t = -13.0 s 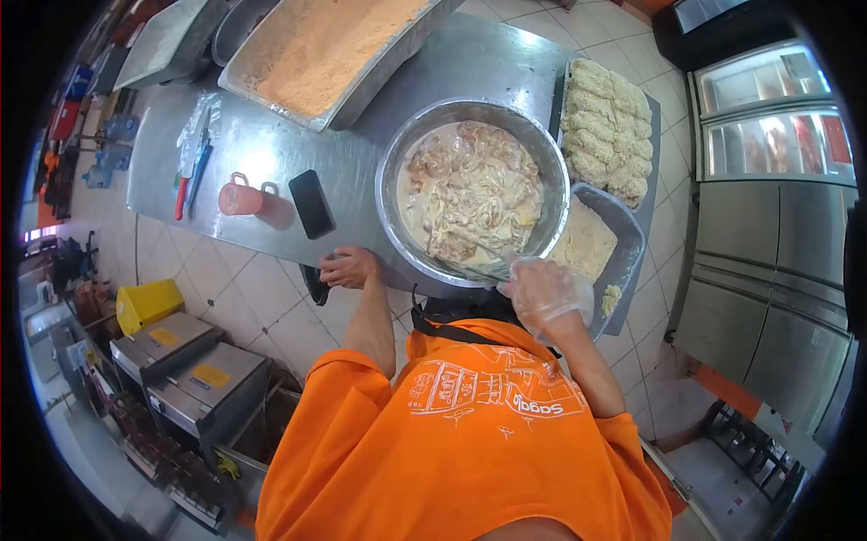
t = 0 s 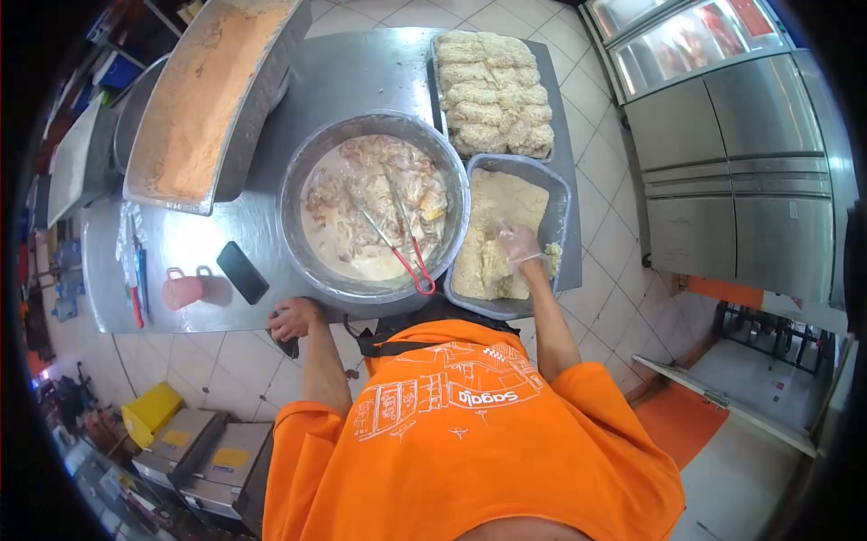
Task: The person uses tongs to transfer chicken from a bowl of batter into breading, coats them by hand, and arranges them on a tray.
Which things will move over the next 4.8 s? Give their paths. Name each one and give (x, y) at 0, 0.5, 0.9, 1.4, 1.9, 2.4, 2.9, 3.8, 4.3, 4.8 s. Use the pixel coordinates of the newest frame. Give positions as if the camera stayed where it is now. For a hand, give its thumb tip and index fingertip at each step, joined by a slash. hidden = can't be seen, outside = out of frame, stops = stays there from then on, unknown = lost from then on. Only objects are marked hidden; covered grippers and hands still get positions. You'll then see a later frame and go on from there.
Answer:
coated chicken piece: (499, 233) (500, 232) (502, 232) (504, 238) (507, 245) (507, 252) (514, 239) (503, 252) (498, 262) (535, 67)
right hand: (494, 227)/(503, 237) (517, 218)/(535, 219) (492, 276)/(491, 275) (494, 209)/(508, 193) (504, 251)/(511, 222) (502, 244)/(502, 243) (538, 235)/(523, 226) (527, 238)/(510, 230) (518, 240)/(504, 244) (538, 54)/(532, 48)

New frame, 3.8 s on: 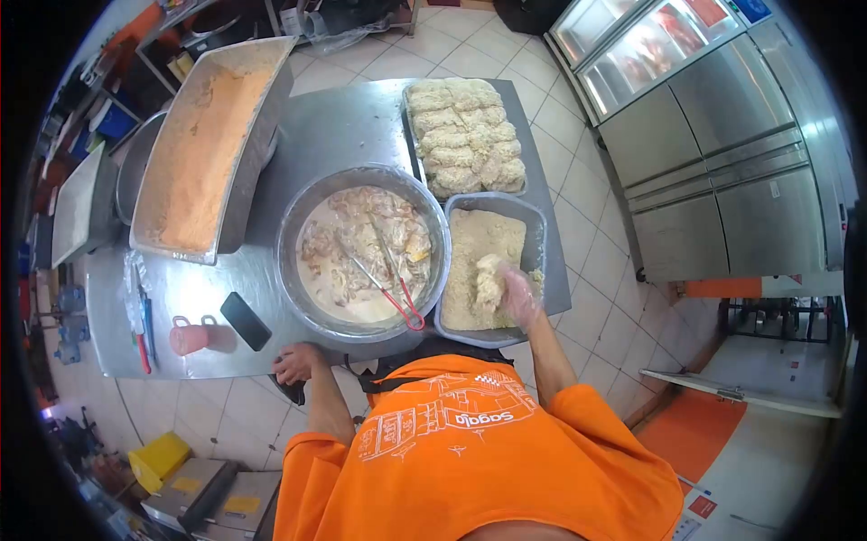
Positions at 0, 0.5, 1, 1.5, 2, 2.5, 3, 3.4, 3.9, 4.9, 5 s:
metal tongs with red handle: (386, 277) (386, 277) (386, 277) (386, 277) (386, 277) (386, 277) (386, 277) (386, 277) (386, 277) (379, 244) (382, 230)
coated chicken piece: (488, 284) (483, 294) (498, 105) (460, 95) stops
right hand: (507, 267)/(491, 263) (498, 270)/(486, 276) (498, 93)/(494, 87) (469, 85)/(465, 84) (467, 70)/(464, 73) (459, 73)/(453, 77) (459, 70)/(455, 70) (484, 61)/(475, 58) (492, 259)/(482, 229) (400, 254)/(403, 251) (408, 246)/(411, 245)

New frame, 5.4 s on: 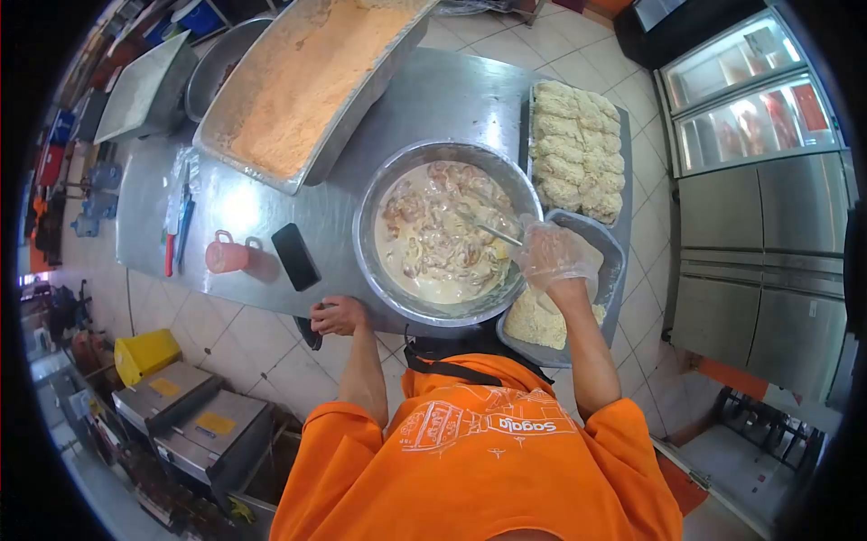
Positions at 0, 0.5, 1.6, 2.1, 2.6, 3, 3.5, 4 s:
metal tongs with red handle: (494, 223) (459, 234) (478, 231) (471, 239) (458, 238) (474, 245) (466, 245) (510, 235)
right hand: (526, 247)/(533, 236) (479, 251)/(483, 250) (509, 257)/(510, 243) (494, 264)/(506, 251) (492, 264)/(494, 250) (506, 267)/(514, 260) (500, 270)/(498, 250) (526, 261)/(537, 238)

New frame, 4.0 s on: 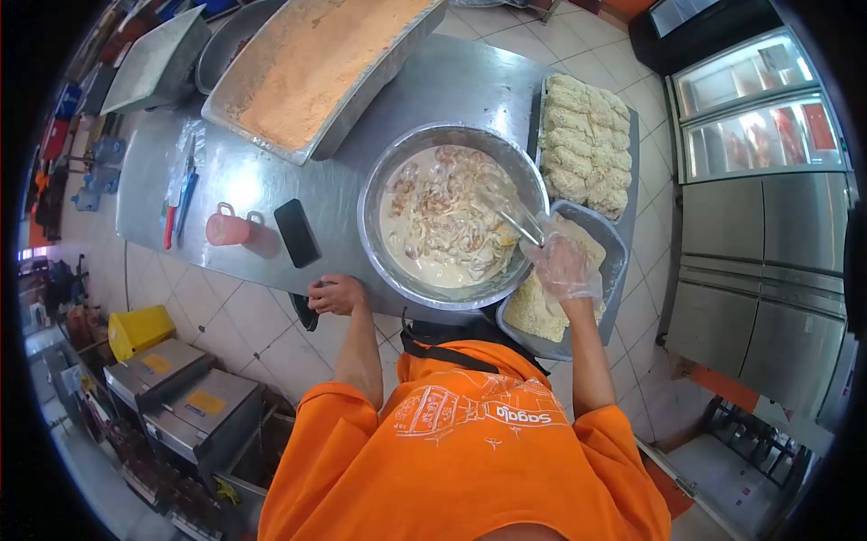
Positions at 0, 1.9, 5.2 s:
metal tongs with red handle: (516, 220) (605, 331) (464, 254)
coated chicken piece: (490, 202) (578, 290) hidden
right hand: (531, 247)/(543, 225) (606, 366)/(615, 350) (578, 251)/(582, 248)

